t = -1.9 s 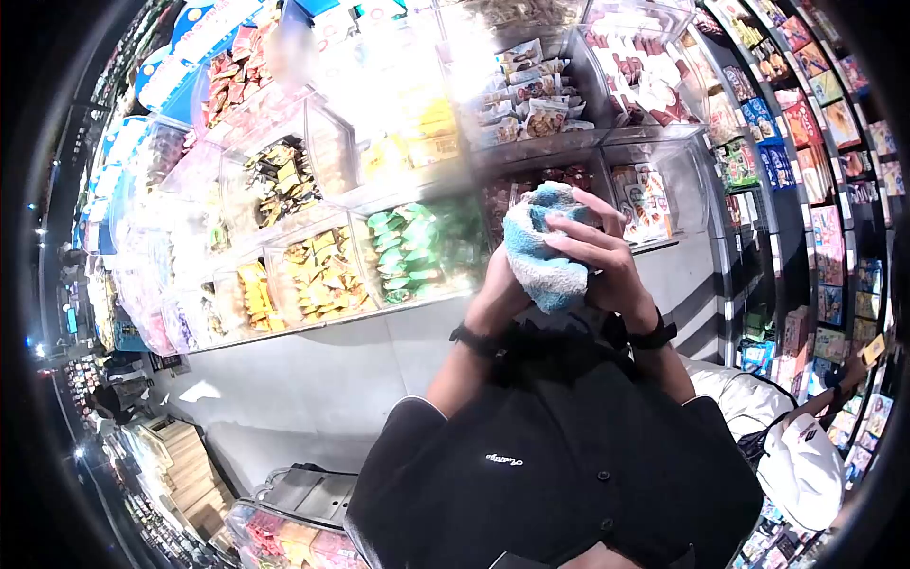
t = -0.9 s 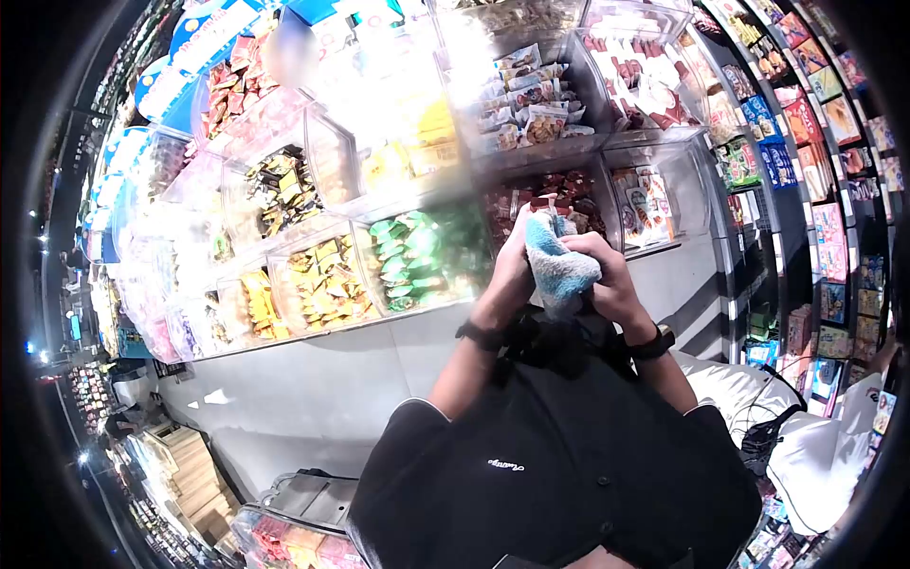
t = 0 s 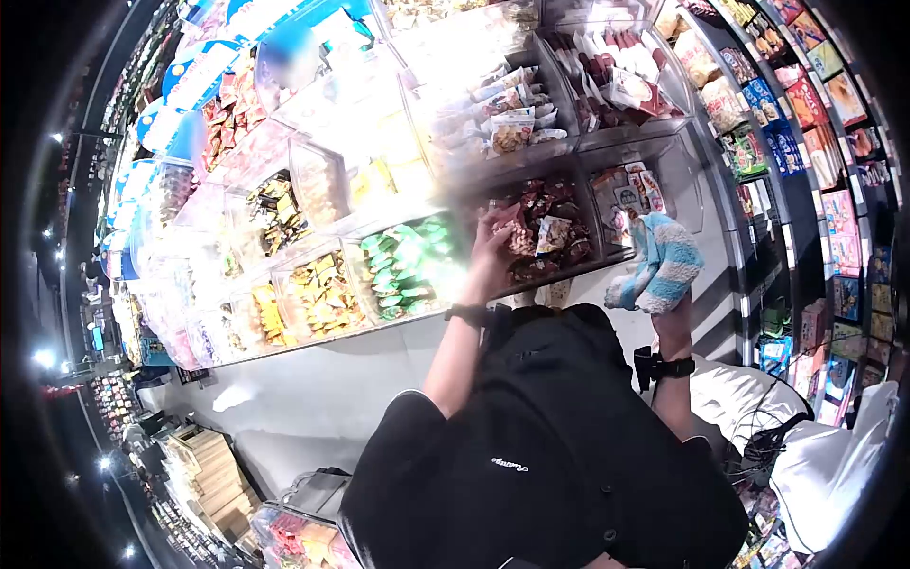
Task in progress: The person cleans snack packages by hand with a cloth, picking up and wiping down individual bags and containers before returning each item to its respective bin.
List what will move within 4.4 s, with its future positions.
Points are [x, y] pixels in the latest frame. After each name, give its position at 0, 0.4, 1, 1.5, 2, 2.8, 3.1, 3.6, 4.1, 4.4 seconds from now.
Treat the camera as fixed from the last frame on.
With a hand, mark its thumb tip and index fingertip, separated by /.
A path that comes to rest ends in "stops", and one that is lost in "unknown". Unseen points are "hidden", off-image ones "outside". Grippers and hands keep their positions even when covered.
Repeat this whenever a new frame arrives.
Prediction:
blue and white striped cloth: [658, 265] [586, 251] [594, 252] [586, 265] [605, 223] [642, 215] [629, 218] [561, 241] [509, 262] [474, 272]
dark red snack packet: [503, 215] hidden hidden hidden [546, 243] [526, 241] hidden hidden hidden hidden
green snack packet: hidden hidden hidden hidden hidden hidden hidden hidden [409, 249] [381, 266]
left hand: [511, 230]/[507, 212] [588, 260]/[578, 226] [592, 256]/[587, 234] [577, 263]/[572, 243] [562, 259]/[541, 234] [532, 244]/[520, 235] [521, 254]/[515, 246] [431, 270]/[416, 260] [423, 270]/[418, 265] [368, 274]/[381, 255]
right hand: [646, 288]/[662, 261] [599, 250]/[589, 232] [604, 248]/[591, 232] [597, 266]/[581, 250] [619, 227]/[607, 208] [632, 256]/[643, 229] [619, 252]/[627, 227] [601, 254]/[591, 240] [563, 290]/[538, 272] [495, 283]/[485, 256]

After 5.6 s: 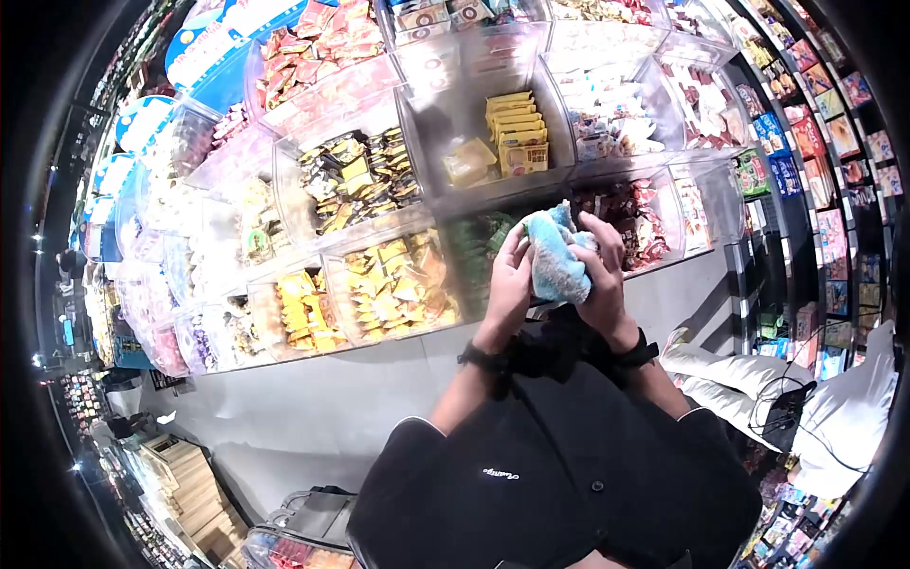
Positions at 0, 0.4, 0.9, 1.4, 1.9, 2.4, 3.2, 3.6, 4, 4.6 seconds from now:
blue and white striped cloth: [557, 255] [579, 242] [573, 238] [589, 240] [587, 254] [570, 265] [591, 280] [578, 282] [605, 279] [613, 299]
green snack packet: [523, 236] [543, 231] [545, 236] [557, 235] hidden hidden [558, 274] [542, 265] [541, 285] [579, 291]
left hand: [541, 243]/[538, 216] [549, 251]/[538, 213] [543, 255]/[543, 222] [557, 248]/[556, 222] [567, 261]/[574, 235] [557, 273]/[566, 247] [555, 287]/[564, 270] [540, 276]/[543, 266] [521, 278]/[529, 264] [570, 283]/[573, 260]
right hand: [570, 265]/[574, 245] [584, 259]/[588, 236] [581, 255]/[585, 229] [597, 260]/[605, 235] [601, 276]/[606, 244] [589, 285]/[585, 257] [602, 295]/[603, 268] [589, 299]/[589, 271] [604, 301]/[607, 282] [627, 308]/[617, 282]

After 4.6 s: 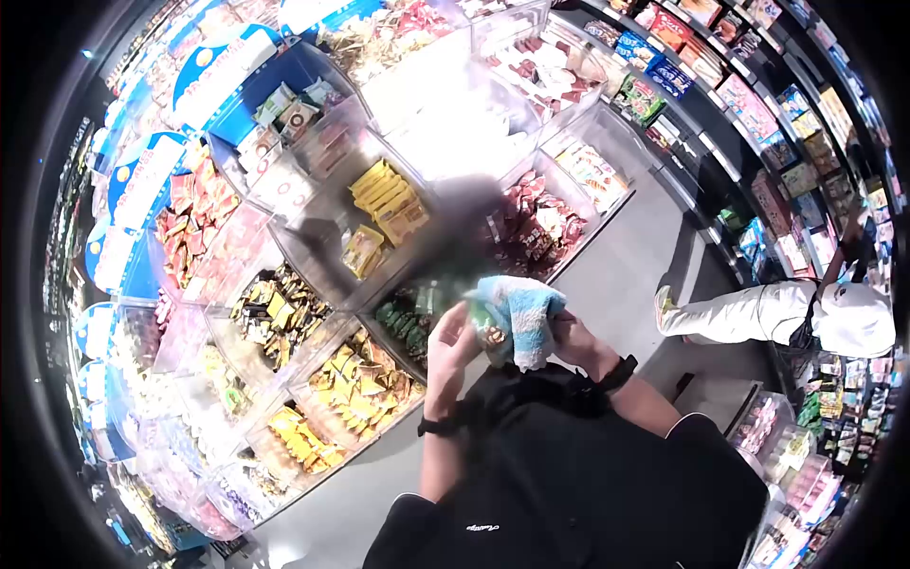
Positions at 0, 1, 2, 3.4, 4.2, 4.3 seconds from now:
blue and white striped cloth: [523, 314] [628, 233] [662, 187] [633, 179] stops
green snack packet: [488, 324] [457, 275] hidden hidden hidden hidden
dark red snack packet: hidden hidden [618, 182] [584, 196] [535, 231] [535, 232]
left hand: [474, 324]/[469, 300] [463, 281]/[457, 274] [620, 180]/[599, 162] [601, 193]/[580, 189] [546, 227]/[529, 225] [544, 233]/[532, 224]
right hand: [540, 315]/[520, 297] [633, 255]/[628, 241] [682, 214]/[671, 193] [644, 209]/[636, 182] [654, 185]/[636, 174] [656, 181]/[638, 174]

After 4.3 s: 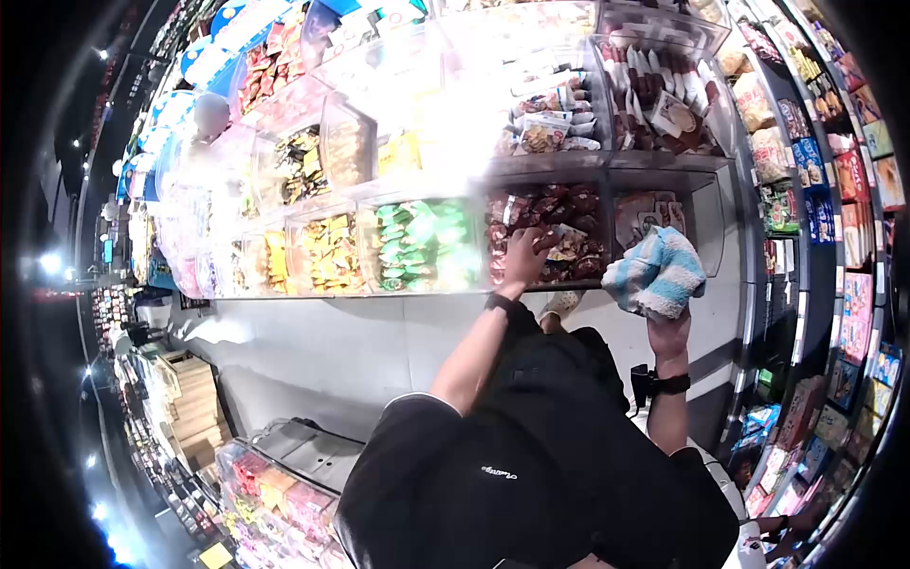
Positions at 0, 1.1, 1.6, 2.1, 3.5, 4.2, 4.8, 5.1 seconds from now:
blue and white striped cloth: [657, 273] [503, 282] [461, 310] [342, 285] [354, 293] [340, 274] [333, 268] [327, 272]
yellow-orange nut packet: hidden hidden hidden [276, 258] [281, 263] [294, 264] [288, 254] [278, 269]
left hand: [545, 248]/[541, 232] [341, 252]/[330, 239] [329, 251]/[326, 240] [268, 270]/[281, 239] [279, 281]/[285, 257] [300, 281]/[293, 251] [289, 273]/[286, 239] [288, 281]/[268, 252]
right hand: [681, 298]/[671, 274] [528, 318]/[522, 288] [478, 344]/[475, 318] [340, 318]/[350, 285] [338, 317]/[348, 291] [324, 307]/[334, 276] [322, 300]/[334, 265] [315, 304]/[320, 270]

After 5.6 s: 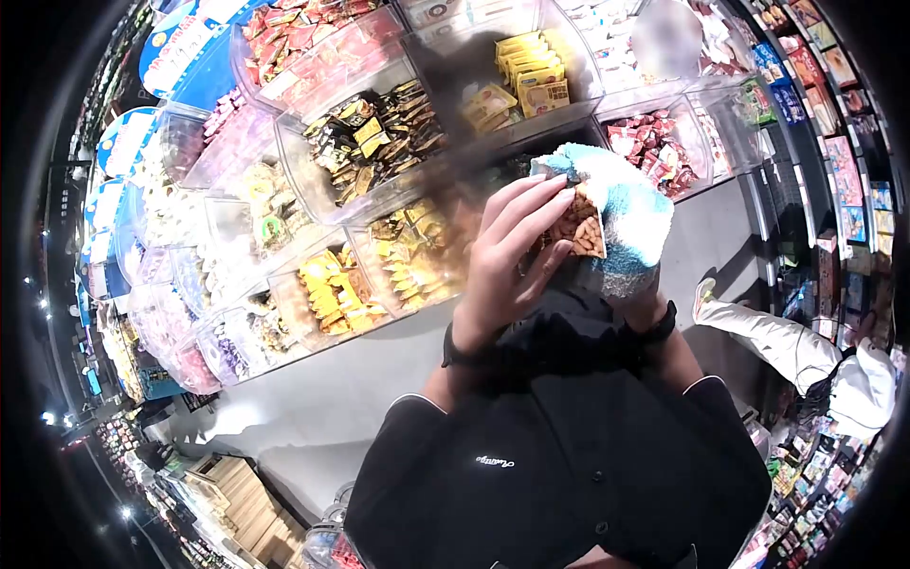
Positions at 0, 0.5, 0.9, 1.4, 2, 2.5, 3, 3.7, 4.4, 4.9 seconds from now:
blue and white striped cloth: [621, 213] [628, 217] [636, 215] [675, 193] [688, 175] [672, 183] [608, 225] [607, 255] [567, 261] [549, 276]
yellow-orange nut packet: [576, 225] [586, 226] [600, 219] [624, 200] [558, 194] [441, 252] hidden hidden hidden hidden
black and yellow snack packet: hidden hidden hidden hidden hidden hidden hidden hidden [414, 236] [432, 243]
left hand: [567, 242]/[570, 196] [576, 244]/[581, 198] [588, 239]/[602, 199] [622, 231]/[631, 175] [569, 208]/[539, 186] [469, 250]/[440, 243] [356, 189]/[342, 185] [354, 163]/[344, 158] [411, 247]/[424, 224] [429, 255]/[429, 213]
right hand: [584, 270]/[602, 214] [588, 265]/[601, 214] [601, 260]/[611, 207] [660, 220]/[661, 170] [679, 207]/[698, 174] [689, 212]/[687, 172] [653, 256]/[629, 227] [635, 302]/[613, 273] [603, 302]/[580, 265] [553, 306]/[548, 268]

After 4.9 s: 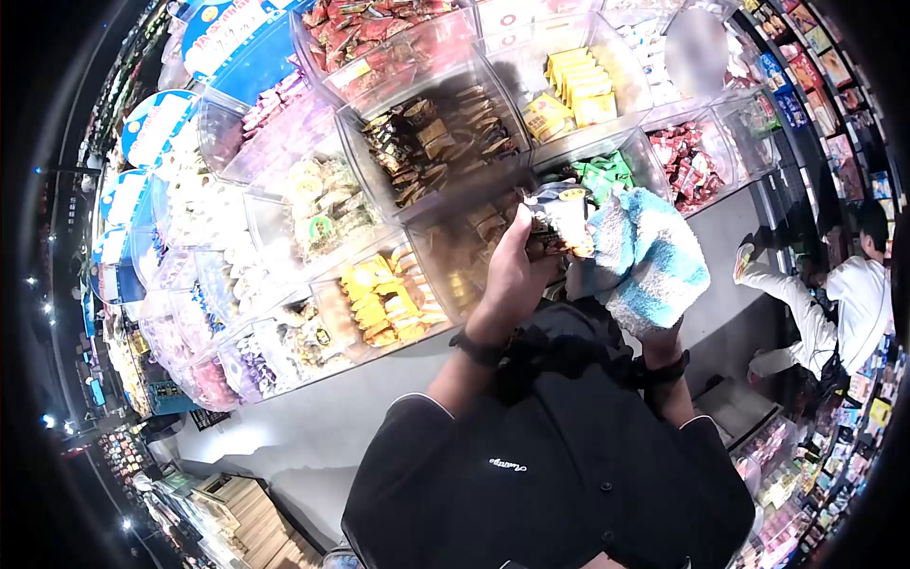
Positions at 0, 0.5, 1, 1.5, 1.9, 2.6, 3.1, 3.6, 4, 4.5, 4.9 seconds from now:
blue and white striped cloth: [646, 259] [644, 250] [642, 234] [645, 224] [632, 239] [642, 249] [663, 235] [661, 229] [651, 224] [634, 226] [607, 217]
black and yellow snack packet: [560, 222] [593, 228] [595, 231] [595, 231] [571, 208] [582, 216] [586, 240] [588, 246] [582, 241] [569, 207] [545, 211]
left hand: [561, 232]/[553, 194] [596, 259]/[591, 201] [598, 260]/[601, 207] [599, 260]/[596, 201] [590, 230]/[564, 178] [594, 238]/[576, 194] [599, 255]/[596, 210] [594, 260]/[604, 218] [594, 264]/[591, 216] [559, 218]/[549, 184] [556, 224]/[548, 189]
right hand: [653, 285]/[642, 253] [653, 271]/[633, 245] [652, 264]/[632, 239] [618, 268]/[627, 238] [646, 272]/[623, 239] [653, 267]/[625, 232] [683, 257]/[652, 207] [672, 245]/[648, 209] [658, 248]/[639, 208] [646, 257]/[623, 227] [593, 258]/[600, 219]

